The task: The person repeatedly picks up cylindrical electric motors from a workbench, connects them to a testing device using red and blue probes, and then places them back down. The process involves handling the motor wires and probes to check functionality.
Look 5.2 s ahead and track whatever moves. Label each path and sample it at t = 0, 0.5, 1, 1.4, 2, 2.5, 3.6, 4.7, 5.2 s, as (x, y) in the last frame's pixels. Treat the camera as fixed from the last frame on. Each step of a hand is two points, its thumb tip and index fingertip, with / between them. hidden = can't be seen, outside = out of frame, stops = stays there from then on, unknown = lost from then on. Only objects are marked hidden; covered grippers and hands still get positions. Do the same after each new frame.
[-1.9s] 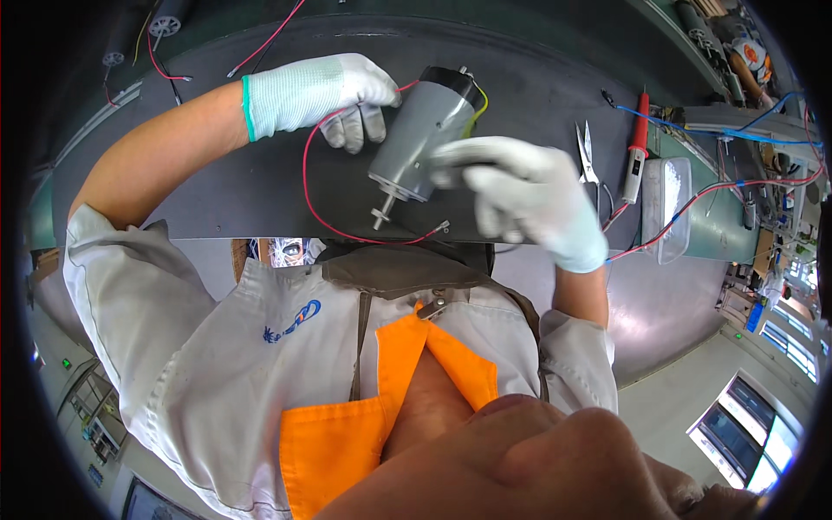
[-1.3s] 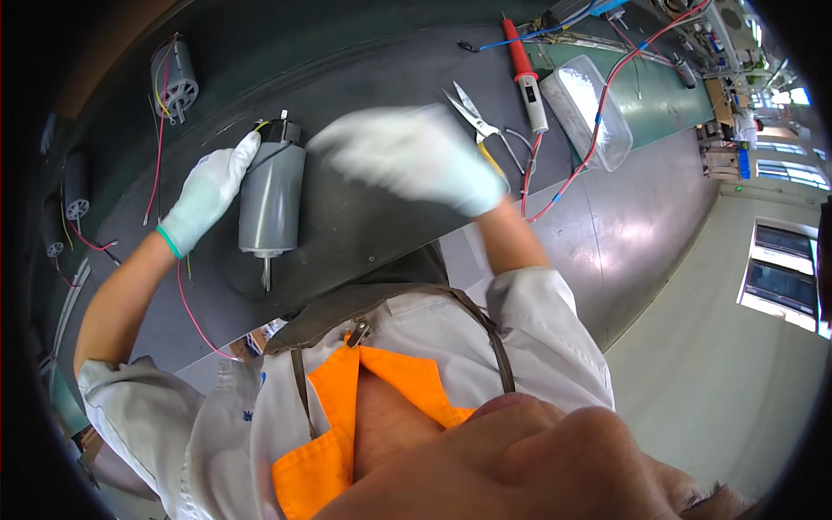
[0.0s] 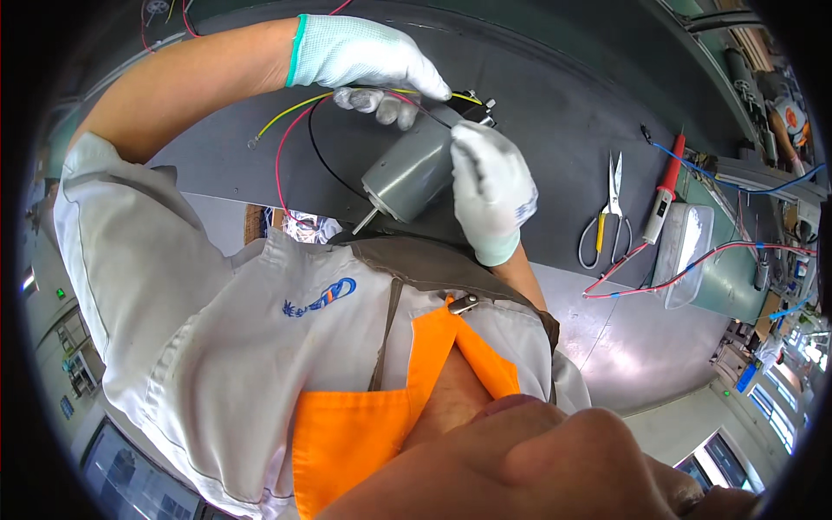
gray cylindrical motor with wires: (419, 165) (421, 161) (433, 169) (444, 178) (457, 185) (451, 189) (449, 184) (462, 136) outside
scissors with yellow-wrapped handle: (611, 208) (611, 208) (611, 208) (611, 208) (611, 208) (611, 208) (566, 230) (598, 202) (598, 202)
white zip tie: (435, 118) (472, 80) (493, 106) (505, 122) (526, 126) (529, 150) (560, 126) hidden hidden
left hand: (454, 90)/(404, 118) (463, 87)/(458, 91) (477, 105)/(478, 106) (498, 117)/(508, 104) (482, 147)/(493, 137) (464, 170)/(492, 158) (577, 126)/(574, 121) (473, 130)/(478, 88) (447, 39)/(466, 38)
right hand: (462, 150)/(469, 127) (494, 119)/(492, 99) (509, 112)/(516, 81) (516, 120)/(512, 102) (555, 114)/(550, 109) (557, 143)/(534, 143) (534, 247)/(561, 202) (515, 127)/(493, 141) (658, 163)/(658, 153)

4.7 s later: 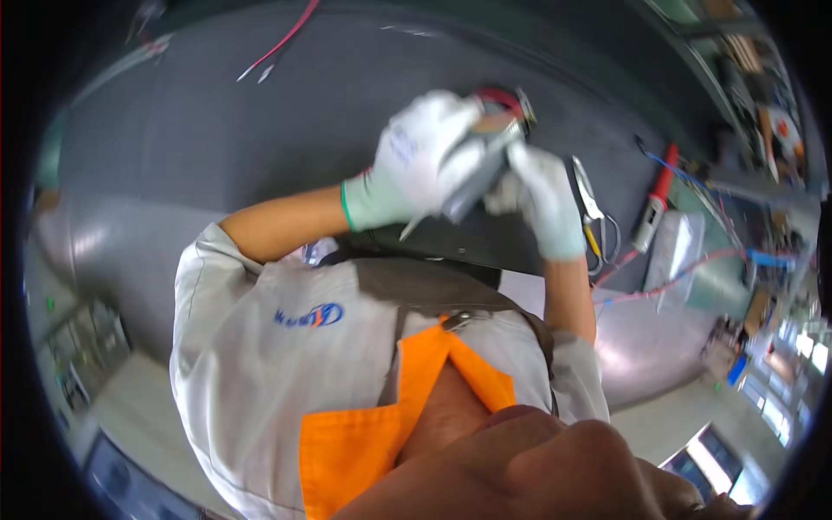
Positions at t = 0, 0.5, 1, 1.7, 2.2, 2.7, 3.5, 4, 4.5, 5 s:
gray cylindrical motor with wires: (473, 162) outside outside outside outside outside outside outside outside outside
gray cylindrical motor with wires: hidden hidden hidden hidden hidden (724, 143) (724, 143) (724, 143) (710, 105) (714, 126)
red and gray test probe: (657, 199) (657, 199) (657, 199) (657, 199) (657, 199) (637, 150) (643, 183) (658, 208) stops
blue test lead with black clip: (641, 144) (641, 144) (516, 161) (551, 149) (530, 138) (513, 140) (497, 134) (662, 157) stops
left hand: (477, 147)/(482, 104) (452, 51)/(469, 48) (531, 106)/(543, 132) (540, 94)/(562, 110) (524, 101)/(559, 119) (495, 86)/(529, 103) (491, 80)/(520, 110) (338, 14)/outside outside outside
right hand: (518, 145)/(494, 156) (655, 179)/(654, 167) (578, 180)/(560, 166) (570, 178)/(573, 115) (553, 166)/(568, 111) (636, 180)/(646, 167) (627, 204)/(646, 186) (586, 184)/(583, 175) (696, 109)/(718, 120) (702, 141)/(723, 152)

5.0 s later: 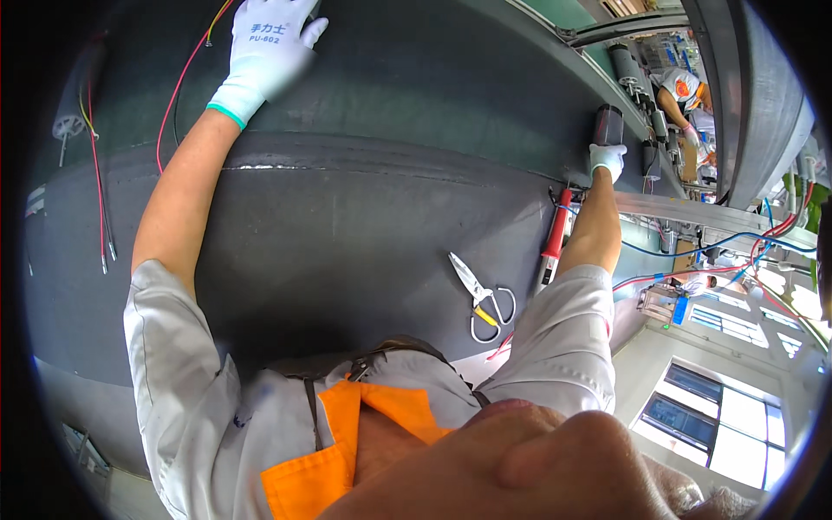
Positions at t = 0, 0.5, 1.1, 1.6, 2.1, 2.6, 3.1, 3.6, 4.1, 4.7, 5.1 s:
gray cylindrical motor with wires: (289, 55) hidden hidden hidden hidden (249, 32) stops
gray cylindrical motor with wires: (607, 129) (605, 133) (369, 260) (298, 316) (287, 300) (283, 306) (307, 333) (319, 346) (300, 379) (303, 360) (312, 360)
white zip tie: hidden hidden hidden hidden hidden hidden hidden hidden (307, 312) (337, 258) (359, 267)
left hand: (316, 23)/outside (322, 26)/outside (354, 183)/(362, 135) (255, 248)/(252, 216) (242, 222)/(264, 250) (267, 226)/(240, 238) (308, 266)/(283, 259) (317, 281)/(270, 303) (313, 297)/(266, 328) (319, 276)/(317, 264) (331, 286)/(334, 273)
right hand: (595, 145)/(619, 149) (591, 139)/(615, 145) (394, 288)/(420, 230) (339, 250)/(338, 190) (249, 382)/(239, 371) (411, 301)/(384, 271) (576, 232)/(582, 231) (620, 270)/(618, 262) (359, 338)/(342, 304) (368, 307)/(355, 279) (381, 288)/(383, 234)

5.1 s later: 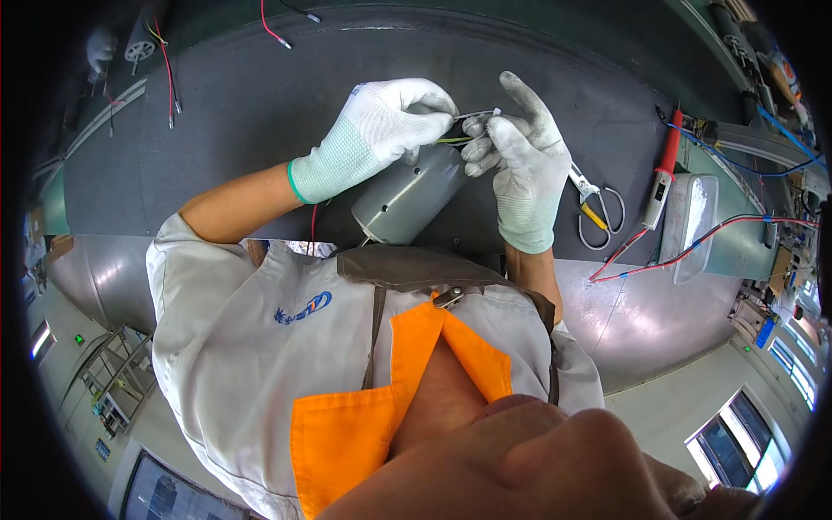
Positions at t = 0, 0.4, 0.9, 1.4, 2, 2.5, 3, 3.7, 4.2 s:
gray cylindrical motor with wires: (411, 192) (421, 197) (436, 199) (426, 198) (431, 202) (438, 196) (438, 196) (445, 147) outside
scissors with yellow-wrapped handle: (588, 192) (588, 192) (588, 192) (588, 192) (588, 192) (592, 228) (545, 209) (598, 201) (598, 201)
white zip tie: (476, 114) (486, 127) (504, 123) (505, 109) (506, 88) (521, 100) (506, 101) hidden hidden
left hand: (446, 121)/(450, 116) (479, 125)/(488, 114) (457, 139)/(476, 117) (459, 154)/(461, 141) (464, 150)/(475, 124) (542, 90)/(534, 112) (534, 61)/(530, 86) (420, 227)/(413, 132) (402, 63)/(396, 43)
right hand: (496, 120)/(501, 84) (491, 123)/(478, 99) (536, 111)/(526, 105) (523, 126)/(496, 136) (613, 173)/(622, 152) (563, 251)/(593, 212) (517, 235)/(544, 188) (479, 146)/(472, 158) (686, 170)/(685, 159)

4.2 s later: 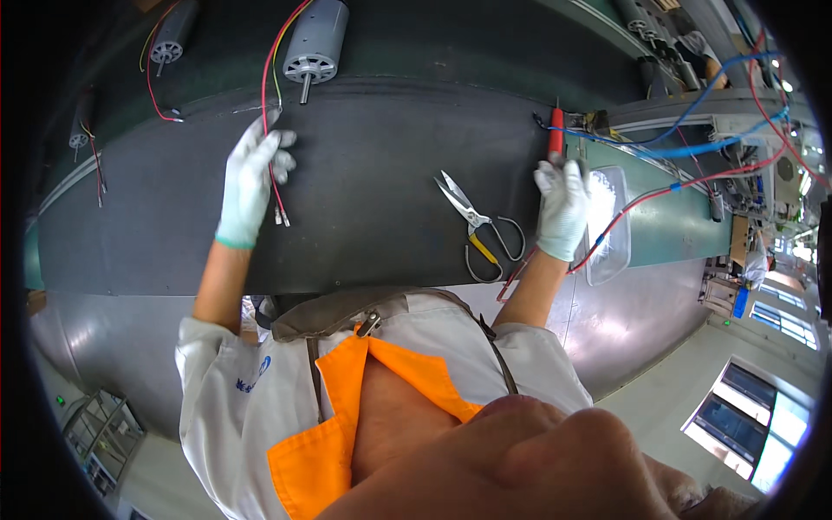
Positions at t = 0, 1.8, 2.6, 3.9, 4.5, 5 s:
gray cylindrical motor with wires: (316, 40) (316, 40) (316, 40) (316, 40) (270, 7) outside
red and gray test probe: (555, 149) (555, 149) (510, 131) (564, 174) stops
blue test lead with black clip: (538, 121) (364, 198) (341, 198) (499, 135) stops
left hand: (275, 134)/(277, 115) (303, 160)/(331, 166) (281, 163)/(307, 160) (178, 153)/(154, 143) (279, 26)/outside (282, 15)/outside
right hand: (573, 165)/(578, 155) (343, 218)/(350, 161) (505, 164)/(520, 143) (433, 188)/(441, 173) (579, 42)/(602, 46) (639, 55)/(660, 81)

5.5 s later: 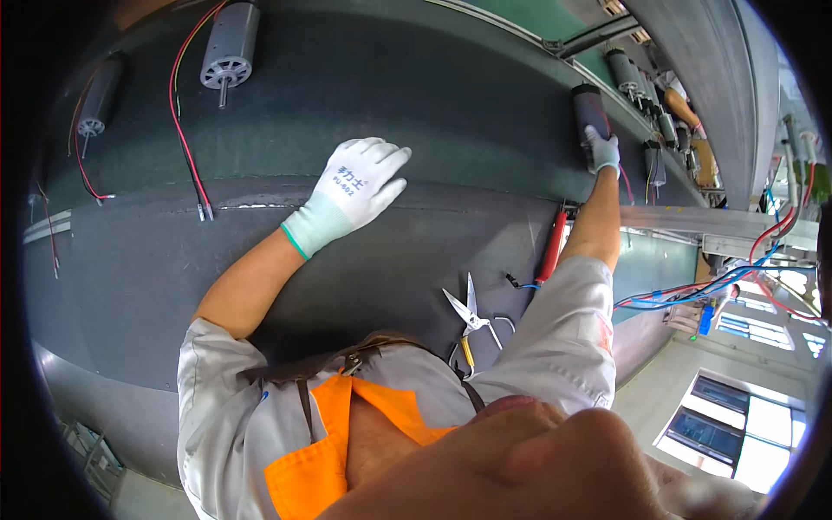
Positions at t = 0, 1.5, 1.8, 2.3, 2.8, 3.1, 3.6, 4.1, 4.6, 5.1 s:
gray cylindrical motor with wires: (591, 120) (284, 374) (286, 365) (295, 375) (296, 387) (293, 403) (287, 409) (281, 403) (288, 393) (298, 399)
white zip tie: hidden hidden hidden hidden (412, 347) (394, 343) (339, 375) (268, 336) (286, 277) (307, 281)
white zip tie: hidden hidden hidden hidden (409, 397) (388, 400) (328, 414) stops
left hand: (382, 183)/(388, 150) (263, 271)/(246, 301) (244, 267)/(232, 299) (295, 320)/(269, 300) (286, 316)/(255, 327) (281, 316)/(258, 335) (279, 310)/(257, 331) (274, 300)/(250, 344) (283, 288)/(287, 284) (304, 297)/(310, 287)
right hand: (567, 114)/(600, 118) (235, 433)/(217, 413) (556, 263)/(559, 254) (576, 240)/(580, 236) (467, 297)/(461, 276) (423, 300)/(415, 279) (388, 338)/(374, 318) (307, 358)/(289, 354) (321, 313)/(306, 296) (353, 311)/(343, 296)

